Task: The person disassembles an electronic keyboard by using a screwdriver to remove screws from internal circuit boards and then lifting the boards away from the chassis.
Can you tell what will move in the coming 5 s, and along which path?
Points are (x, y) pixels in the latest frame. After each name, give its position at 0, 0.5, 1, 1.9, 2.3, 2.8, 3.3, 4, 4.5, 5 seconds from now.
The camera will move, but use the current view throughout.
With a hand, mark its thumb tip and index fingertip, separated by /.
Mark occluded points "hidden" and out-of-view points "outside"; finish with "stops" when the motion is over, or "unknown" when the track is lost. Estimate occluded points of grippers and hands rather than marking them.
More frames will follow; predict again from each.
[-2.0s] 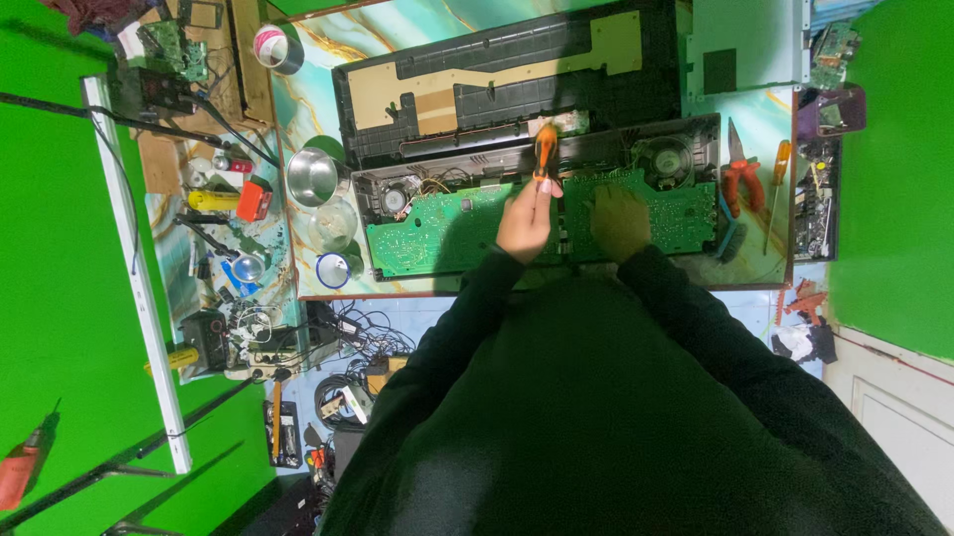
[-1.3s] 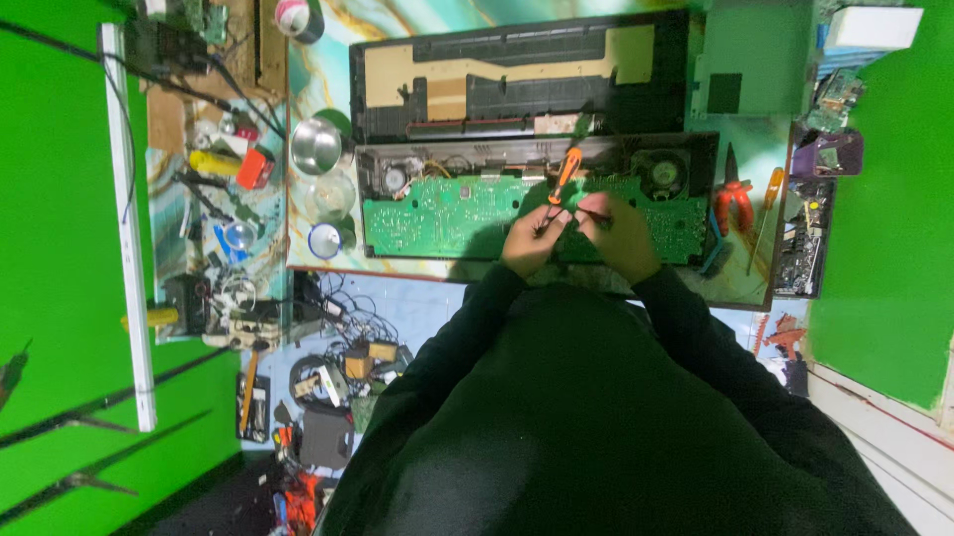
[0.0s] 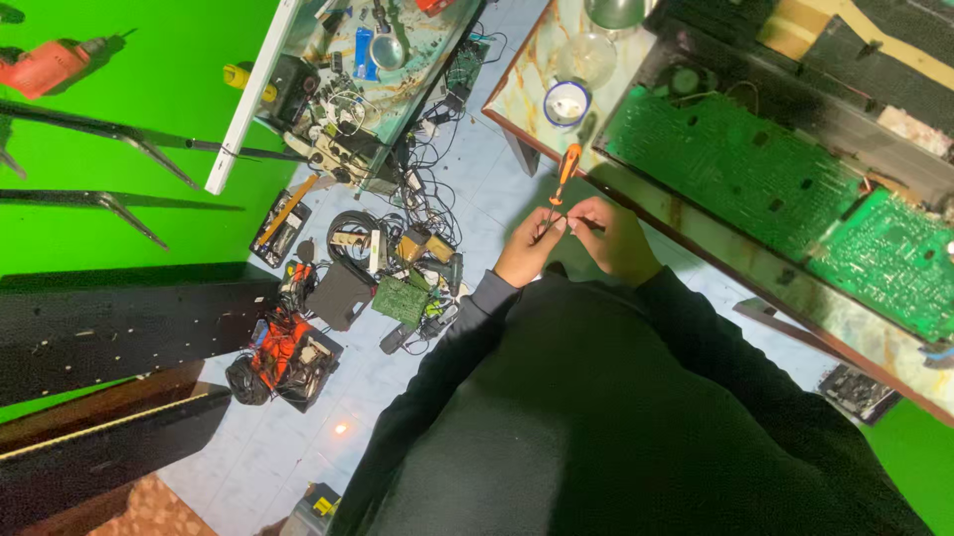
orange and black screwdriver: (560, 189) (535, 126) (544, 76) (560, 80) (566, 76) (561, 86) (578, 135) (726, 338) (760, 431) (835, 421)
left hand: (562, 225)/(564, 225) (535, 156)/(542, 180) (538, 95)/(542, 102) (537, 83)/(545, 96) (546, 79)/(556, 87) (535, 82)/(558, 68) (561, 119)/(580, 104) (685, 270)/(713, 266) (744, 322)/(784, 317) (821, 297)/(828, 294)
right hand: (573, 223)/(574, 216) (547, 151)/(548, 148) (553, 106)/(558, 99) (558, 105)/(565, 100) (558, 100)/(559, 91) (533, 92)/(547, 95) (562, 118)/(562, 112) (700, 280)/(708, 279) (759, 344)/(767, 346) (843, 315)/(855, 310)

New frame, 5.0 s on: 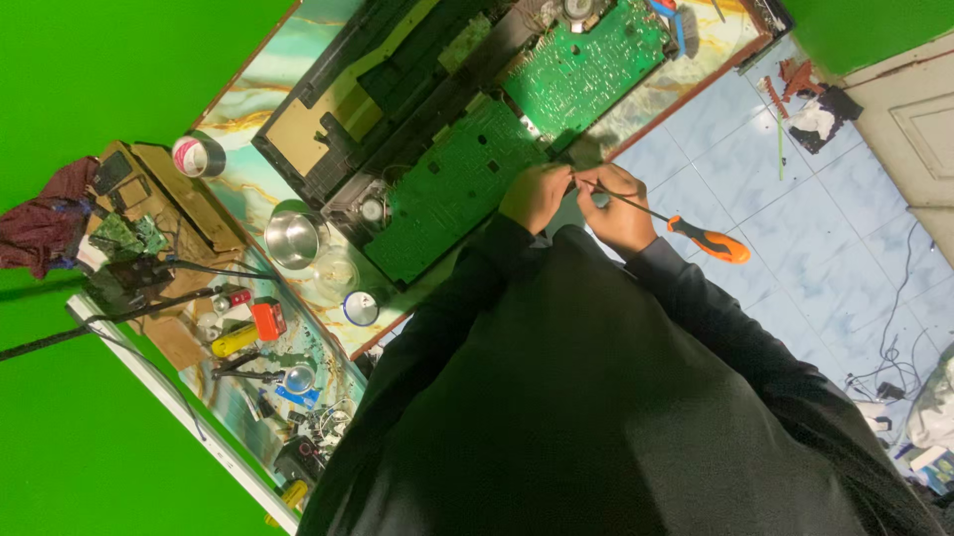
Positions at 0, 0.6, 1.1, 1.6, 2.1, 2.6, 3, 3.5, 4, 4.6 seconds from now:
orange and black screwdriver: (680, 226) (693, 96) (709, 20) (688, 1) outside (629, 28) (615, 38) (621, 32) (584, 12) (563, 7)
left hand: (570, 178)/(570, 170) (569, 117)/(571, 106) (588, 79)/(575, 64) (568, 65)/(559, 43) (569, 55)/(558, 33) (563, 49)/(553, 34) (592, 19)/outside (613, 24)/outside (578, 37)/(574, 46) (568, 38)/(573, 34)
right hand: (581, 186)/(579, 176) (577, 99)/(576, 89) (602, 61)/(598, 54) (581, 35)/(580, 29) (571, 23)/(567, 16) (568, 34)/(562, 28) (574, 43)/(566, 35) (579, 51)/(566, 38) (599, 4)/outside outside

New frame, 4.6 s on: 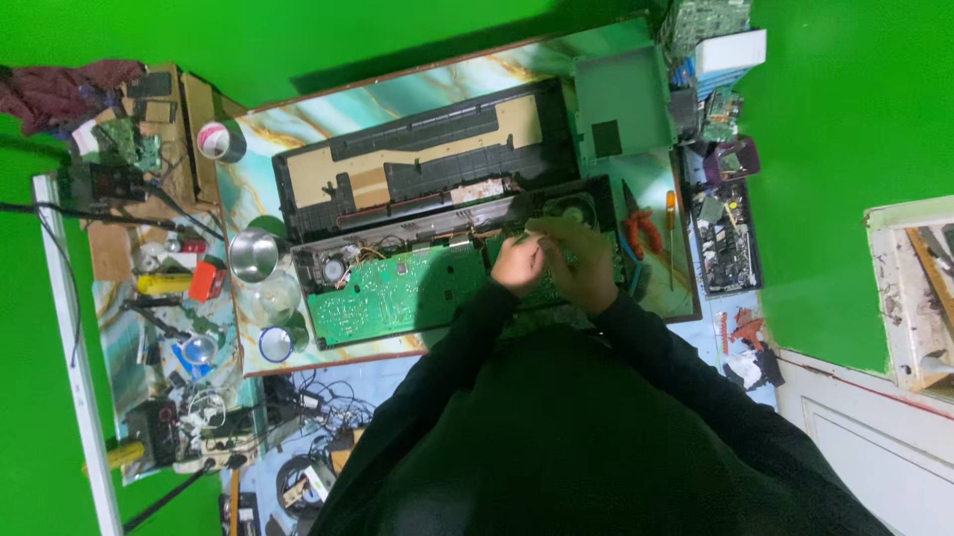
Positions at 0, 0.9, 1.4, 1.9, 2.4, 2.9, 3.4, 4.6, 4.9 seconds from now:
orange and black screwdriver: (540, 238) (543, 241) (555, 237) (551, 239) (553, 240) (557, 240) (553, 236) (558, 241) (556, 228)
left hand: (544, 247)/(550, 246) (547, 248)/(550, 246) (555, 244)/(557, 228) (555, 240)/(550, 225) (559, 246)/(551, 231) (561, 247)/(559, 224) stops
right hand: (544, 241)/(537, 224) (542, 246)/(534, 240) (553, 237)/(542, 228) (553, 236)/(544, 223) (548, 247)/(542, 228) (563, 242)/(550, 227) (555, 244)/(553, 227) (553, 251)/(552, 230) (567, 234)/(558, 218)

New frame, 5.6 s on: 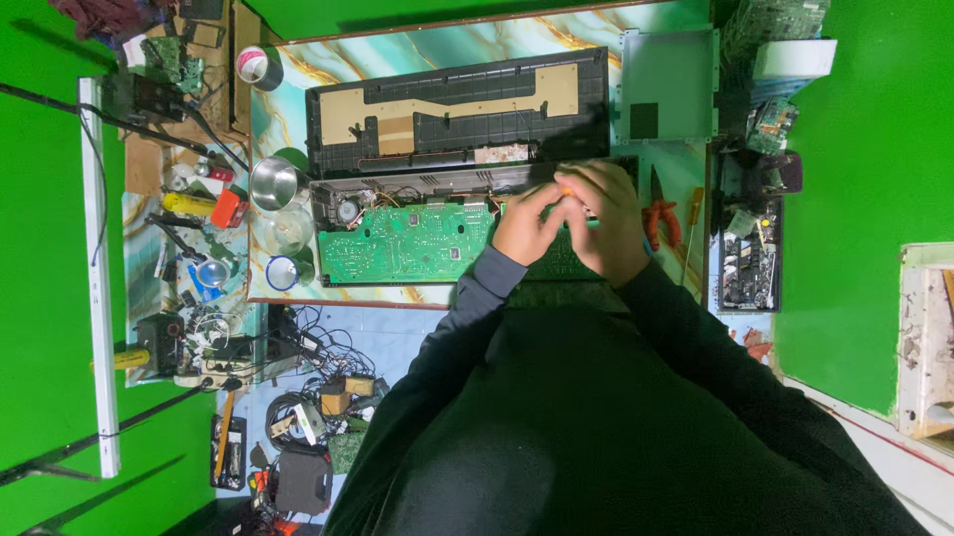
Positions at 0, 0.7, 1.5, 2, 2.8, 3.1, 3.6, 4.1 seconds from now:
orange and black screwdriver: (566, 191) (575, 198) (578, 199) (581, 196) (571, 206) (574, 194) (544, 187) (526, 194)
right hand: (571, 197)/(564, 176) (581, 199)/(573, 181) (572, 205)/(579, 178) (583, 196)/(578, 187) (568, 213)/(569, 192) (577, 199)/(575, 177) (598, 176)/(588, 163) (565, 211)/(564, 204)

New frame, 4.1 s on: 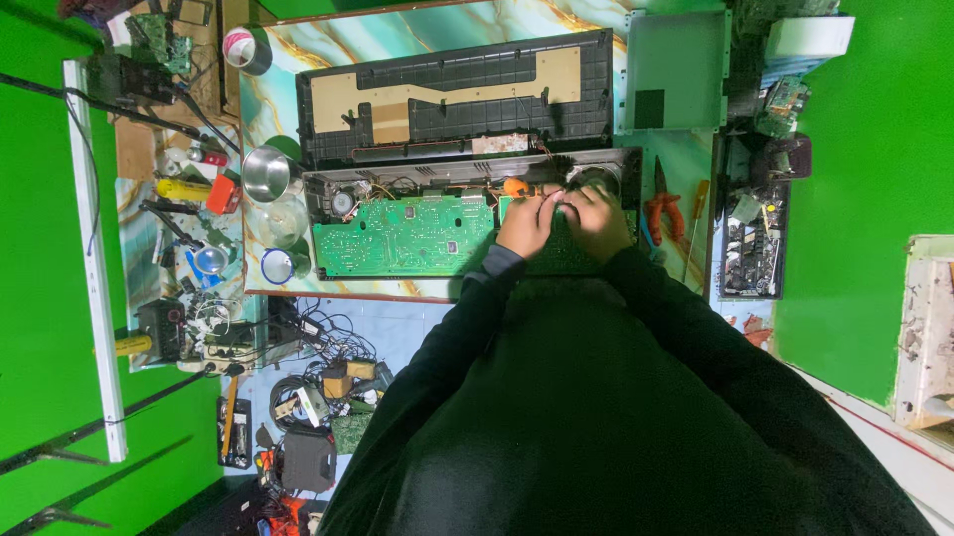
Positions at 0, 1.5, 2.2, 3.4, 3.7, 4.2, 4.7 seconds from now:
orange and black screwdriver: (525, 189) (556, 212) (394, 330) (235, 301) (214, 258) (253, 254) (257, 250)
left hand: (554, 199)/(559, 193) (525, 230)/(543, 248) (378, 339)/(388, 332) (253, 320)/(266, 317) (220, 302)/(220, 289) (234, 279)/(251, 283) (232, 277)/(254, 269)
right hand: (564, 207)/(563, 199) (551, 236)/(559, 225) (376, 348)/(374, 337) (245, 326)/(248, 321) (238, 295)/(243, 283) (250, 292)/(251, 283) (248, 280)/(251, 272)

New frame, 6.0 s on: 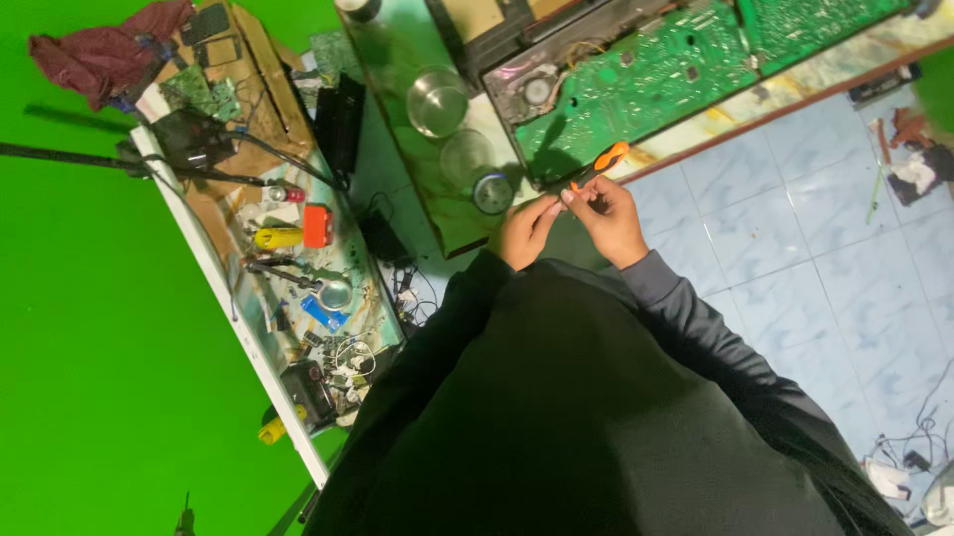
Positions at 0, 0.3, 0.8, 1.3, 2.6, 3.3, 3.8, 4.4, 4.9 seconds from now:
orange and black screwdriver: (584, 177) (690, 156) (871, 136) outside outside outside outside stops
left hand: (554, 209)/(561, 200) (667, 200)/(684, 176) (834, 179)/(844, 175) (907, 102)/(915, 98) outside outside outside outside outside
right hand: (568, 199)/(575, 202) (676, 182)/(678, 181) (864, 160)/(863, 157) outside outside outside outside outside outside

